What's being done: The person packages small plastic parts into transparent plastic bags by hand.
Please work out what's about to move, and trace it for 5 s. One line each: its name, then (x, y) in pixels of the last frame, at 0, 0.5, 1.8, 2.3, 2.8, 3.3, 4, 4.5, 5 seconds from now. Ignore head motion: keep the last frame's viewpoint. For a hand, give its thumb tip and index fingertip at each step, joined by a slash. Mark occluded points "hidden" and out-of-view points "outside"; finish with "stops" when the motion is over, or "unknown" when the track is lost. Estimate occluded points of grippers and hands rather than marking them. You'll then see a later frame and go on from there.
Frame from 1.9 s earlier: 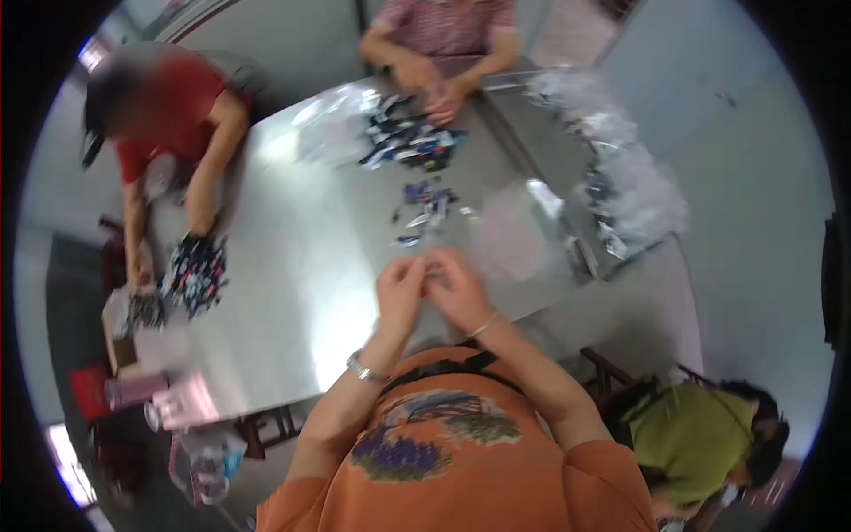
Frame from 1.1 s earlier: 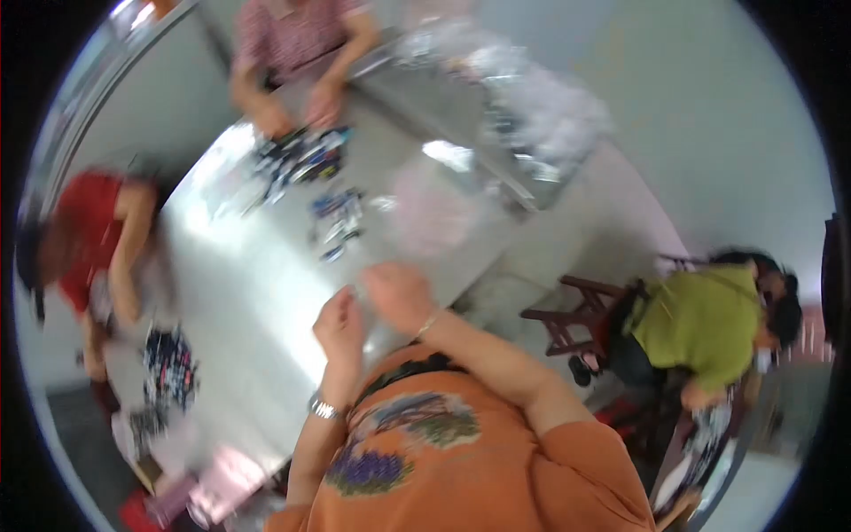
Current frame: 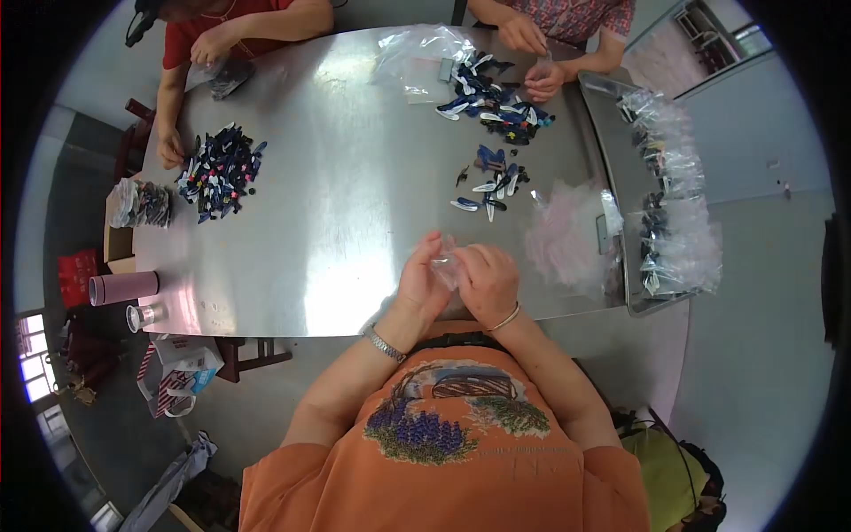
small clear plastic bag: (445, 265) (435, 272) (424, 251) (442, 257) (438, 244) (441, 235) (450, 249) (444, 243) (476, 261)
white snap hair clip: (495, 203) (488, 205) (439, 260) (432, 247) (430, 236) (430, 226) (437, 242) (439, 238) hidden
dark snap hair clip: hidden hidden hidden (519, 185) (510, 187) (483, 228) hidden hidden hidden
small black claw clip: hidden hidden hidden hidden hidden (493, 190) (502, 195) (451, 240) hidden
left hand: (432, 237)/(438, 232) (408, 237)/(415, 235) (399, 224)/(408, 220) (417, 233)/(427, 232) (419, 223)/(423, 219) (416, 214)/(424, 212) (422, 229)/(434, 228) (424, 225)/(435, 225) (461, 246)/(468, 237)
right hand: (461, 267)/(458, 254) (482, 212)/(491, 199) (448, 270)/(448, 261) (522, 189)/(521, 173) (511, 191)/(510, 179) (481, 235)/(478, 214) (499, 195)/(500, 186) (467, 240)/(467, 222) (501, 265)/(502, 252)

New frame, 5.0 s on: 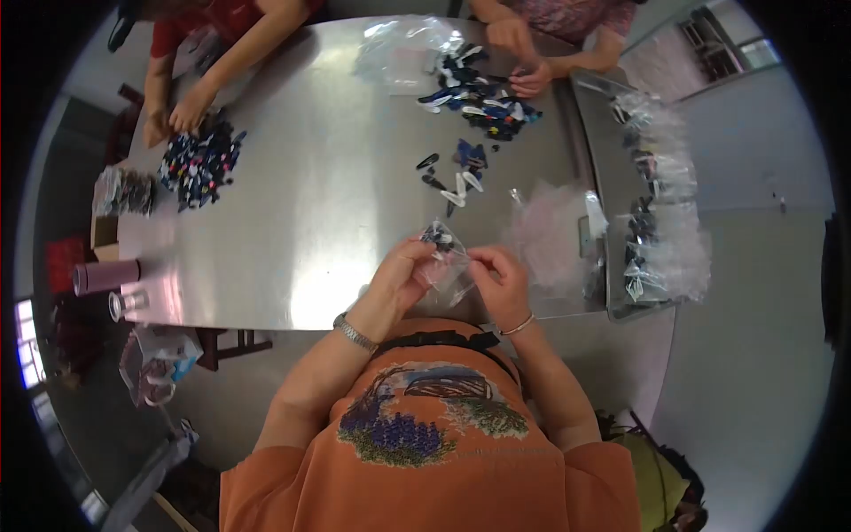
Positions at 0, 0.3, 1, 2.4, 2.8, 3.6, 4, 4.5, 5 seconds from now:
small clear plastic bag: (445, 261) (459, 250) (650, 230) hidden hidden hidden hidden hidden hidden
small clear plastic bag: hidden hidden hidden (548, 231) (475, 261) (453, 256) (428, 264) (414, 256) (415, 249)
left hand: (431, 244)/(439, 234) (453, 245)/(458, 233) (443, 247)/(436, 232) (475, 252)/(475, 239) (466, 273)/(469, 255) (447, 257)/(452, 264) (403, 235)/(428, 233) (400, 227)/(408, 222) (391, 221)/(396, 220)
right hand: (471, 266)/(472, 252) (478, 260)/(494, 235) (659, 229)/(657, 220) (558, 234)/(559, 227) (495, 250)/(494, 243) (464, 263)/(458, 254) (448, 273)/(442, 266) (425, 261)/(424, 254) (474, 183)/(476, 163)

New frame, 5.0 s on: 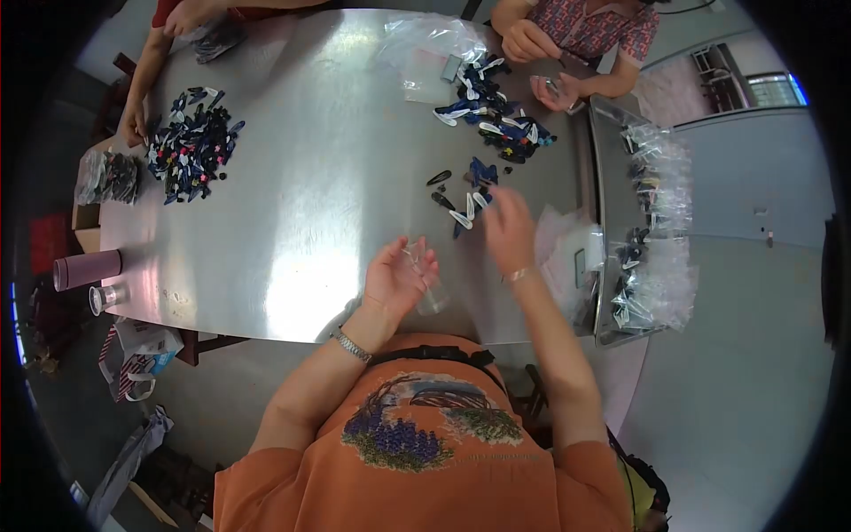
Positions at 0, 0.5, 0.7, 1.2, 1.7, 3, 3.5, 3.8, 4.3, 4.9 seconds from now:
small clear plastic bag: (423, 274) (426, 271) (424, 266) (411, 263) (400, 276) (397, 266) (395, 269) (402, 271) (407, 281) (416, 279)
brown snap hair clip: hidden (482, 192) (485, 194) (454, 273) (411, 269) (399, 263) (393, 266) hidden hidden hidden
black snap hair clip: (443, 201) (443, 201) (443, 201) (443, 201) (443, 201) (443, 201) (431, 238) (417, 277) (411, 282) (417, 280)
bunch of dark hair clips: hidden hidden hidden hidden hidden hidden hidden (508, 160) (518, 151) (479, 200)
left hand: (401, 242)/(405, 242) (405, 236)/(409, 236) (400, 231)/(406, 230) (384, 233)/(391, 232) (392, 244)/(401, 245) (373, 242)/(382, 240) (370, 243)/(379, 241) (388, 245)/(398, 244) (388, 251)/(397, 250) (396, 246)/(405, 245)
right hand: (489, 211)/(493, 191) (486, 199)/(489, 191) (491, 204)/(492, 197) (467, 272)/(468, 264) (418, 292)/(419, 280) (446, 251)/(448, 239) (435, 254)/(435, 244) (422, 286)/(422, 276) (523, 158)/(524, 142) (489, 207)/(490, 193)

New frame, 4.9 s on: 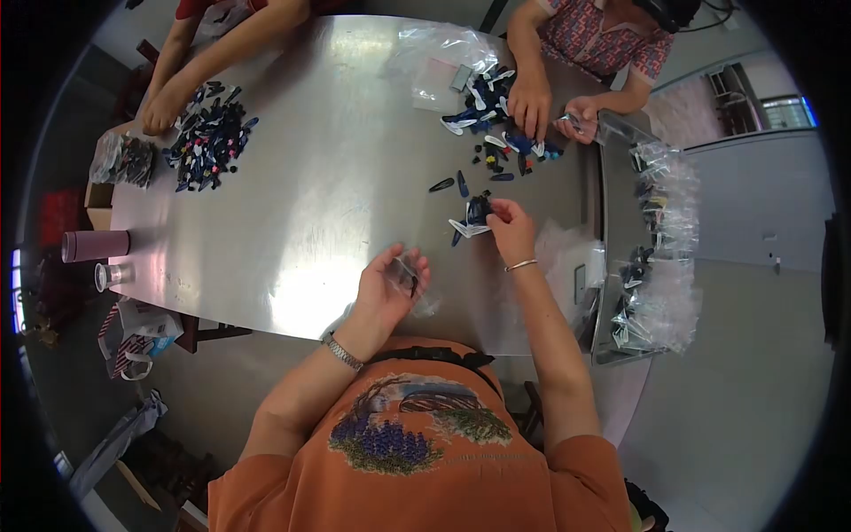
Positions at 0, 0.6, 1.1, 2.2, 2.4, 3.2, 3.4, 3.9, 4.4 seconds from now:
small clear plastic bag: (410, 282) (393, 288) (398, 291) (472, 297) (522, 311) (639, 302) (656, 293) hidden hidden
left hand: (394, 249)/(403, 248) (373, 260)/(383, 258) (371, 262)/(383, 259) (449, 279)/(458, 266) (474, 288)/(478, 272) (492, 291)/(482, 272) (494, 281)/(493, 264) (497, 236)/(498, 228) (484, 290)/(485, 281)
right hand: (490, 217)/(492, 203) (484, 222)/(487, 215) (472, 229)/(474, 222) (482, 311)/(498, 289) (524, 319)/(537, 302) (622, 308)/(626, 298) (626, 308)/(633, 296) (545, 319)/(547, 310) (520, 313)/(525, 310)

